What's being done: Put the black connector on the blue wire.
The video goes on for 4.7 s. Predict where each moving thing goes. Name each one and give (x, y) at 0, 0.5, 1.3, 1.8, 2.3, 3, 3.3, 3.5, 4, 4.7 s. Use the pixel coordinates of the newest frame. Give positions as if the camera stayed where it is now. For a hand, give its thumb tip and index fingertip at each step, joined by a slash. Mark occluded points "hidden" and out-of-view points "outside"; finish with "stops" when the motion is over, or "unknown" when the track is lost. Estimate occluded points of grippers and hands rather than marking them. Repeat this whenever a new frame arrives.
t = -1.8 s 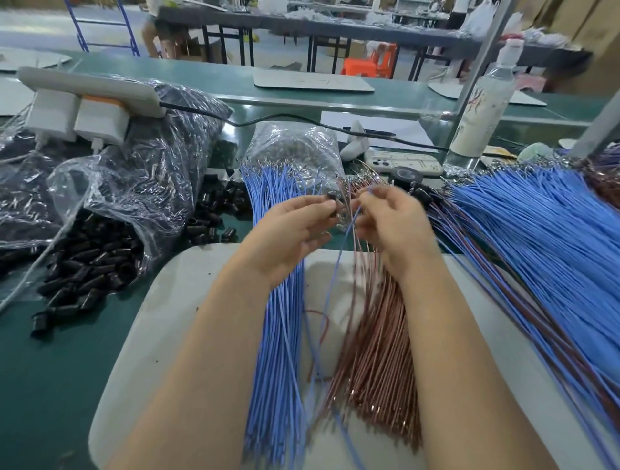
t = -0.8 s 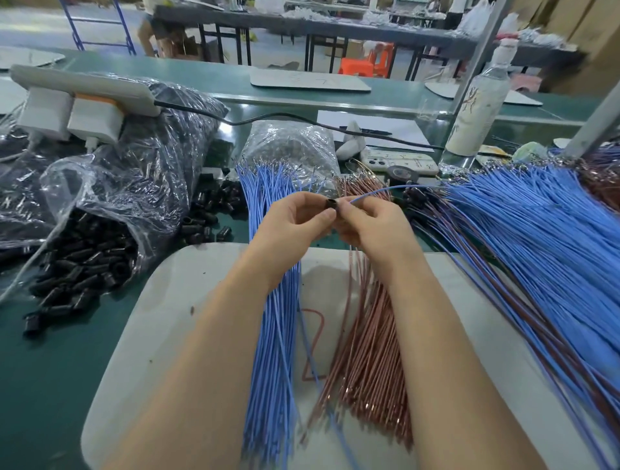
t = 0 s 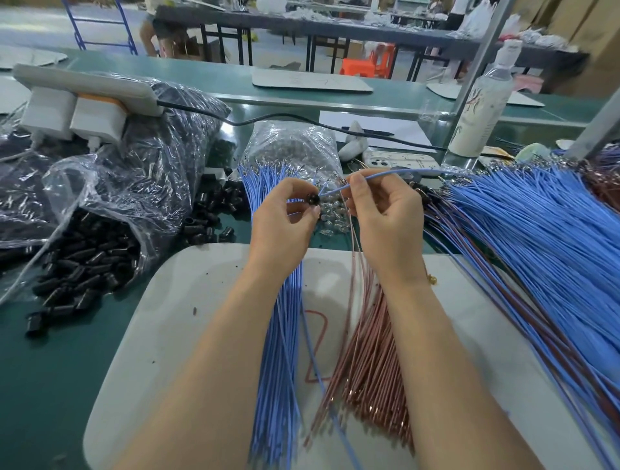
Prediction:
black connector: (313, 199) (331, 202) (292, 187) (322, 191) (320, 190) (294, 184) (299, 186) (306, 190) (359, 222) (335, 214)
blue wire: (402, 171) (396, 176) (277, 293) (314, 301) (320, 305) (296, 301) (300, 303) (307, 303) (324, 316) (301, 324)
brown wire: hidden hidden hidden hidden hidden (350, 310) (340, 312) (346, 317) (405, 195) (477, 160)
left hand: (316, 205)/(320, 190) (326, 207)/(337, 190) (298, 189)/(307, 195) (326, 202)/(328, 199) (324, 199)/(324, 197) (298, 191)/(304, 192) (302, 194)/(309, 195) (309, 198)/(316, 198) (356, 230)/(360, 230) (334, 220)/(337, 210)
right hand: (355, 173)/(346, 177) (342, 181)/(334, 180) (312, 193)/(309, 191) (319, 213)/(312, 226) (318, 216)/(310, 225) (335, 235)/(354, 233) (348, 244)/(358, 231) (348, 245)/(350, 233) (443, 179)/(451, 166) (445, 166)/(432, 170)

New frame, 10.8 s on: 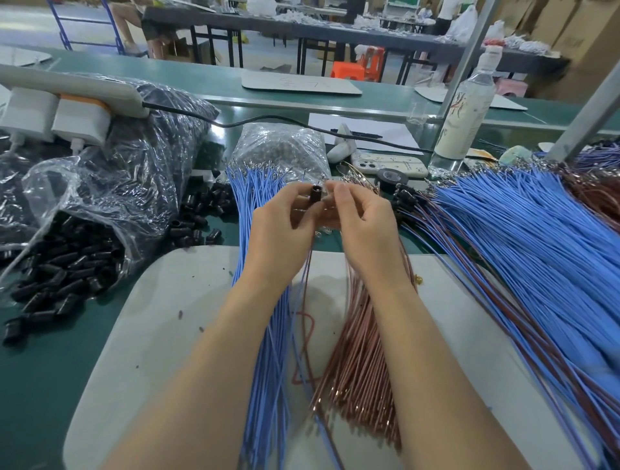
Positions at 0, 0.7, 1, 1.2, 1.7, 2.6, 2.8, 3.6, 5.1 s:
black connector: (316, 194) (316, 199) (321, 199) (323, 202) (292, 177) (296, 186) (296, 189) (314, 202) (313, 209)
blue wire: (294, 325) (293, 332) (294, 330) (294, 334) (293, 328) (294, 330) (295, 332) (295, 343) (296, 350)
brown wire: (304, 315) (303, 318) (303, 316) (303, 315) (297, 314) (297, 325) (298, 327) (297, 338) (297, 340)
left hand: (320, 204)/(323, 190) (325, 207)/(323, 201) (328, 210)/(327, 198) (331, 213)/(330, 201) (301, 183)/(302, 171) (299, 194)/(304, 178) (298, 196)/(304, 181) (317, 220)/(326, 207) (308, 210)/(311, 221)
right hand: (322, 201)/(305, 188) (321, 221)/(309, 218) (321, 216)/(312, 216) (325, 216)/(317, 215) (367, 214)/(350, 206) (336, 224)/(325, 213) (313, 227)/(317, 224) (318, 199)/(327, 203) (329, 203)/(321, 198)

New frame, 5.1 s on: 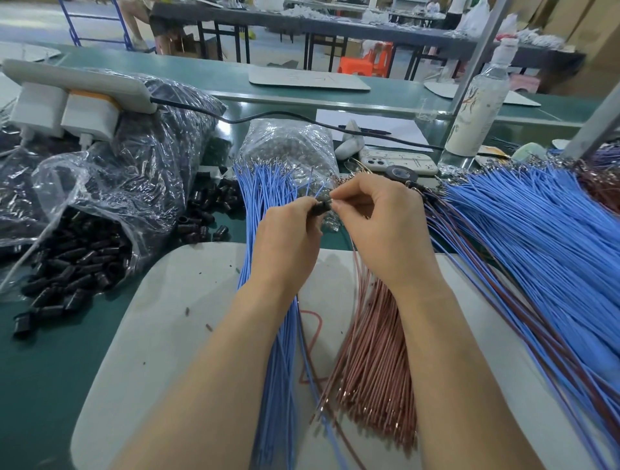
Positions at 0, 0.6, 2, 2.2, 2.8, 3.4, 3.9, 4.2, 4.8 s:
black connector: (321, 206) (328, 211) (326, 201) (320, 201) (321, 204) (335, 212) (334, 215) (329, 224) (294, 163)
blue wire: (302, 349) (302, 345) (303, 348) (303, 348) (302, 347) (304, 348) (304, 348) (304, 347) (309, 316)
brown wire: (304, 339) (305, 341) (307, 343) (307, 343) (306, 342) (307, 343) (305, 338) (308, 342) (317, 316)
left hand: (316, 208)/(319, 218) (331, 216)/(335, 206) (320, 214)/(324, 222) (315, 213)/(327, 221) (314, 208)/(321, 223) (332, 223)/(346, 212) (331, 223)/(342, 216) (328, 228)/(340, 226) (296, 167)/(296, 166)
right hand: (338, 200)/(330, 195) (346, 203)/(334, 199) (319, 202)/(328, 197) (319, 201)/(323, 198) (338, 200)/(334, 193) (346, 209)/(343, 205) (342, 211)/(338, 205) (338, 219)/(334, 214) (333, 221)/(326, 226)

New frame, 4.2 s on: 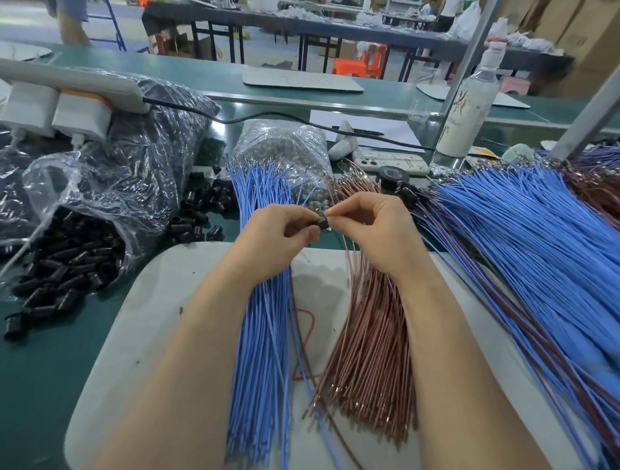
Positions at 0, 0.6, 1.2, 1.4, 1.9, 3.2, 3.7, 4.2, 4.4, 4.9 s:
black connector: (321, 223) (286, 163) (293, 178) (295, 182) (312, 203) (325, 209) (330, 211) (325, 214) (319, 201) (327, 201)
blue wire: (296, 344) (301, 313) (292, 322) (293, 323) (295, 342) (294, 342) (292, 343) (295, 346) (294, 339) (296, 345)
brown wire: (301, 339) (309, 313) (302, 317) (302, 318) (303, 328) (299, 337) (294, 343) (296, 336) stops
left hand: (320, 227)/(331, 225) (288, 167)/(289, 166) (295, 183)/(295, 179) (299, 188)/(299, 178) (310, 211)/(321, 199) (323, 215)/(333, 204) (329, 218)/(329, 219) (328, 221)/(331, 217) (318, 207)/(324, 199) (310, 221)/(320, 217)
right hand: (330, 218)/(326, 213) (326, 220)/(318, 225) (324, 223)/(317, 214) (326, 219)/(324, 215) (338, 198)/(335, 187) (338, 203)/(329, 194) (335, 201)/(332, 199) (344, 195)/(344, 192) (349, 201)/(346, 198) (313, 195)/(328, 201)

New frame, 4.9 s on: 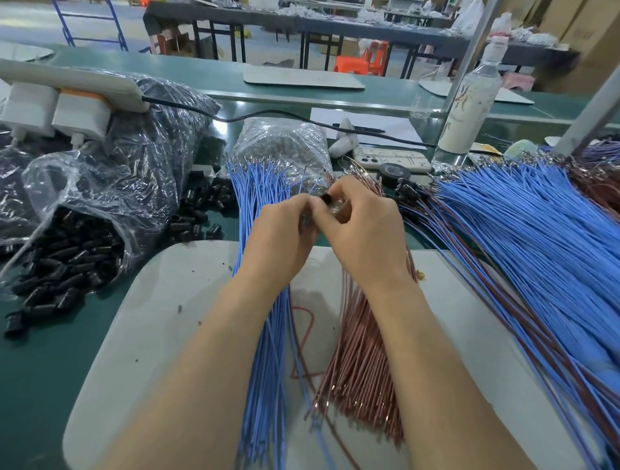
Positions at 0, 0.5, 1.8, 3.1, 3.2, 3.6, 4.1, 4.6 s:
black connector: (325, 199) (311, 199) (306, 202) (311, 198) (312, 199) (315, 202) (320, 210) (327, 212)
left hand: (309, 218)/(319, 215) (314, 209)/(321, 218) (300, 199)/(303, 214) (311, 203)/(314, 192) (312, 203)/(317, 193) (315, 206)/(320, 194) (325, 214)/(325, 207) (335, 219)/(334, 212)
right hand: (311, 193)/(326, 199) (320, 201)/(330, 202) (323, 200)/(316, 197) (337, 196)/(332, 186) (334, 193)/(329, 185) (330, 190)/(329, 196) (328, 196)/(328, 201) (337, 196)/(338, 204)

